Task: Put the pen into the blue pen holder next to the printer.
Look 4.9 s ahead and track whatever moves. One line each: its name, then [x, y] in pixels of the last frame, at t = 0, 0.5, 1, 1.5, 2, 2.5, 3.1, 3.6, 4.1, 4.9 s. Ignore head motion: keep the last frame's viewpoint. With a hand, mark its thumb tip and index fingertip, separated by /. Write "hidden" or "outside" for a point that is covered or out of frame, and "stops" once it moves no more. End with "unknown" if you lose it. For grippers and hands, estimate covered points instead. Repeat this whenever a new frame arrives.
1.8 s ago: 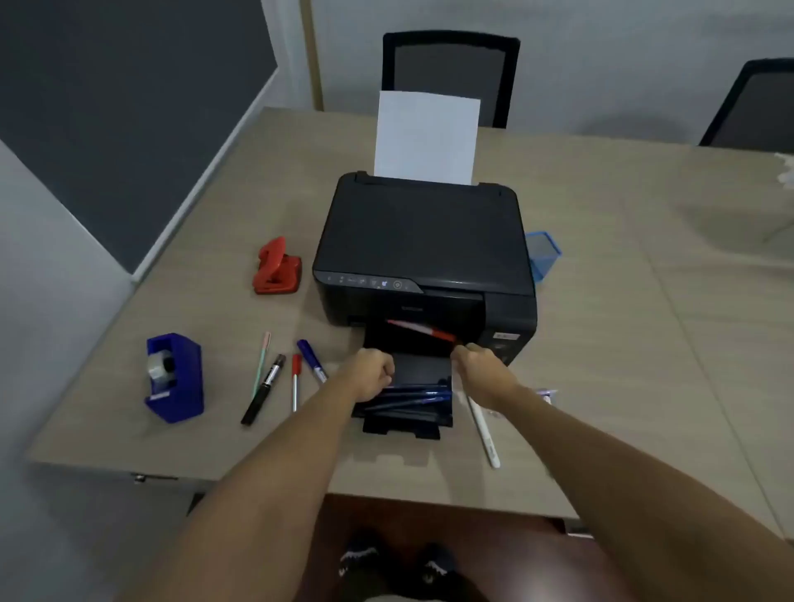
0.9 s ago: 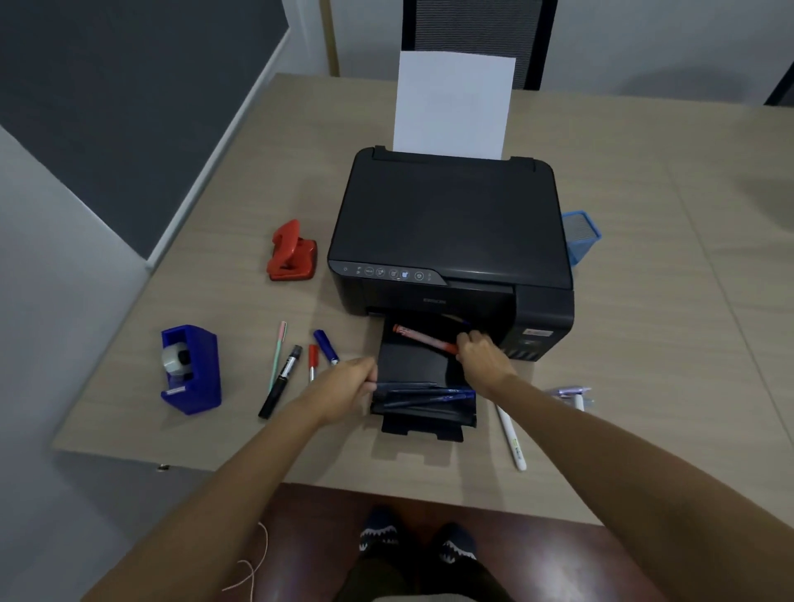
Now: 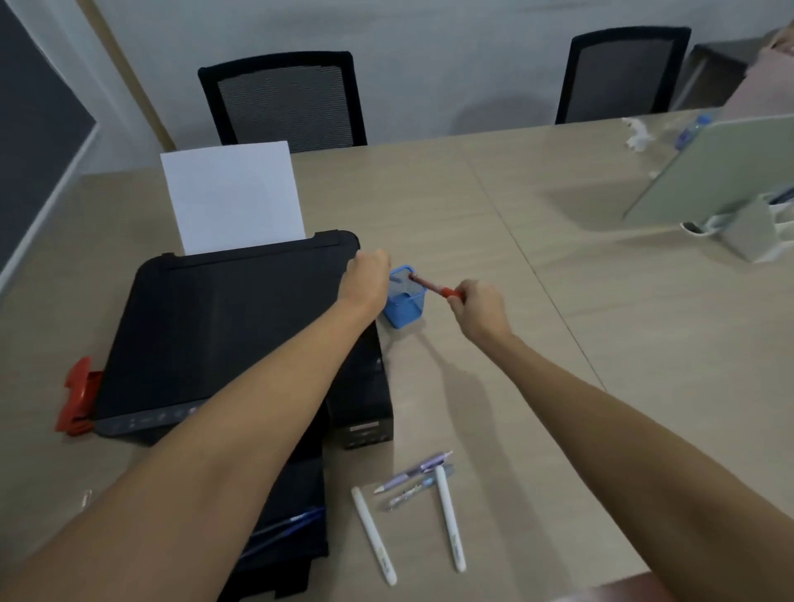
red pen: [435, 288] [415, 291] [404, 296] stops
dark blue pens: [284, 529] [284, 529] [284, 529] [284, 529] [293, 540] [251, 471] [397, 274] hidden hidden hidden
tan pen with blue tip: hidden hidden [286, 432] [290, 427] [273, 438] [258, 397] [450, 278] [432, 282] hidden hidden
bunch of white and purple pens: [399, 494] [399, 494] [399, 494] [399, 494] [399, 494] [399, 494] [399, 494] [399, 494] [399, 494] [431, 465]
white pen: [450, 518] [450, 518] [450, 518] [450, 518] [450, 518] [450, 518] [450, 518] [450, 518] [450, 518] [452, 473]
left hand: [368, 280]/[378, 286] [386, 277]/[392, 272] [255, 494]/[259, 488] [237, 526]/[241, 524] [249, 555]/[246, 533] [206, 505]/[193, 517] [377, 281]/[376, 274] [397, 286]/[392, 278] [385, 491]/[377, 506] [412, 470]/[412, 463]
right hand: [454, 295]/[457, 302] [430, 285]/[432, 288] [397, 314]/[397, 315] [309, 472]/[301, 439] [310, 450]/[309, 436] [309, 414]/[315, 413] [479, 274]/[475, 279] [443, 279]/[440, 276] [445, 468]/[465, 490] [456, 486]/[452, 469]

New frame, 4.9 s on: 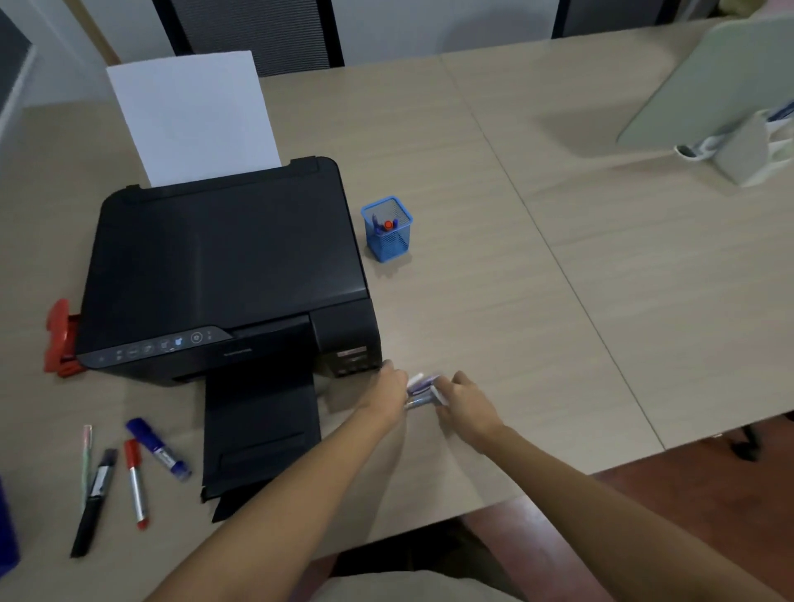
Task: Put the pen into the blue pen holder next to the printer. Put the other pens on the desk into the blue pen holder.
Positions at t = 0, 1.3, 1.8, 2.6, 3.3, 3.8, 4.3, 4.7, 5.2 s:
bunch of white and purple pens: [418, 389] [379, 169] [376, 185] [397, 226] hidden hidden hidden hidden hidden
white pen: [438, 393] [437, 202] [413, 176] [408, 217] stops
black marker and green pen bunch: [92, 496] [92, 496] [92, 496] [92, 496] [92, 496] [92, 496] [106, 487] [77, 478] outside
blue and red marker bunch: [148, 464] [148, 464] [148, 464] [148, 464] [148, 464] [148, 464] [166, 447] [151, 461] [75, 357]
left hand: [400, 393]/[400, 388] [384, 178]/[380, 177] [383, 191]/[379, 188] [393, 187]/[398, 210] [94, 250]/[114, 256] [71, 457]/[72, 454] [83, 475]/[88, 467] [80, 479]/[76, 482] outside
right hand: [441, 405]/[438, 391] [415, 185]/[420, 184] [406, 181]/[408, 185] [434, 232]/[420, 216] [206, 212]/[199, 201] [105, 427]/[107, 426] [170, 429]/[183, 415] [125, 461]/[151, 455] [47, 357]/[66, 360]

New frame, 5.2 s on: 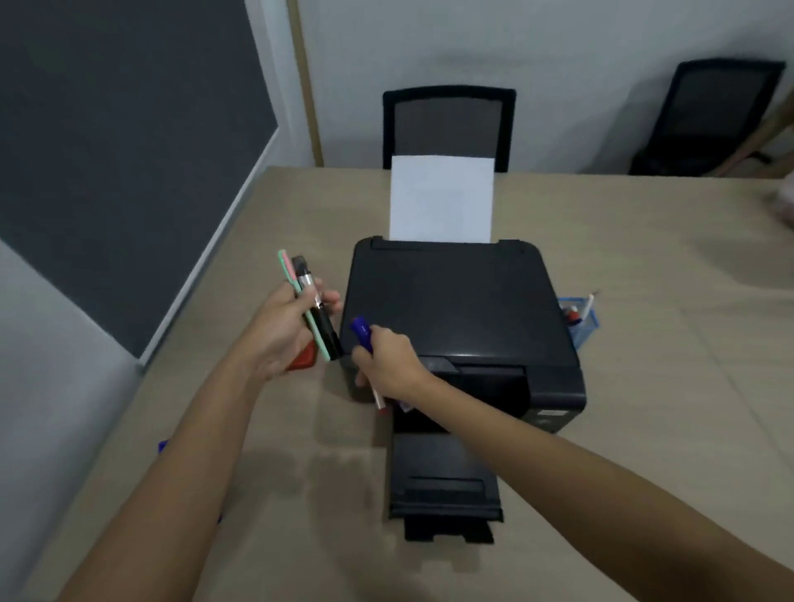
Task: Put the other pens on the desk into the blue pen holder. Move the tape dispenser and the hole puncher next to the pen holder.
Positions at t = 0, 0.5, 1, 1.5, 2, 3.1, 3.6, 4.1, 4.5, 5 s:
black marker and green pen bunch: [313, 308] [562, 246] [577, 272] [574, 299] [574, 313] stops
blue and red marker bunch: [370, 354] [658, 270] [622, 297] [606, 309] [603, 319] stops
blue tape dispenser: [164, 447] [164, 447] [164, 447] [164, 447] [164, 447] [164, 447] [202, 470] [182, 441] [282, 314] [656, 341]
red hole puncher: [303, 357] [303, 357] [303, 357] [303, 357] [303, 357] [303, 357] [290, 338] [272, 317] [376, 223] [681, 249]
left hand: [315, 288]/[325, 289] [567, 230]/[573, 227] [589, 261]/[579, 258] [582, 292]/[581, 294] [595, 279]/[590, 299] [237, 328]/[240, 328] [211, 459]/[177, 457] [195, 423]/[168, 421] [303, 296]/[281, 289] [688, 328]/[649, 320]
right hand: [358, 348]/[365, 354] [638, 260]/[656, 262] [612, 290]/[609, 295] [598, 311]/[593, 314] [612, 340]/[603, 325] [362, 271]/[354, 255] [283, 325]/[298, 326] [266, 317]/[275, 314] [386, 220]/[396, 217] [712, 247]/[716, 243]

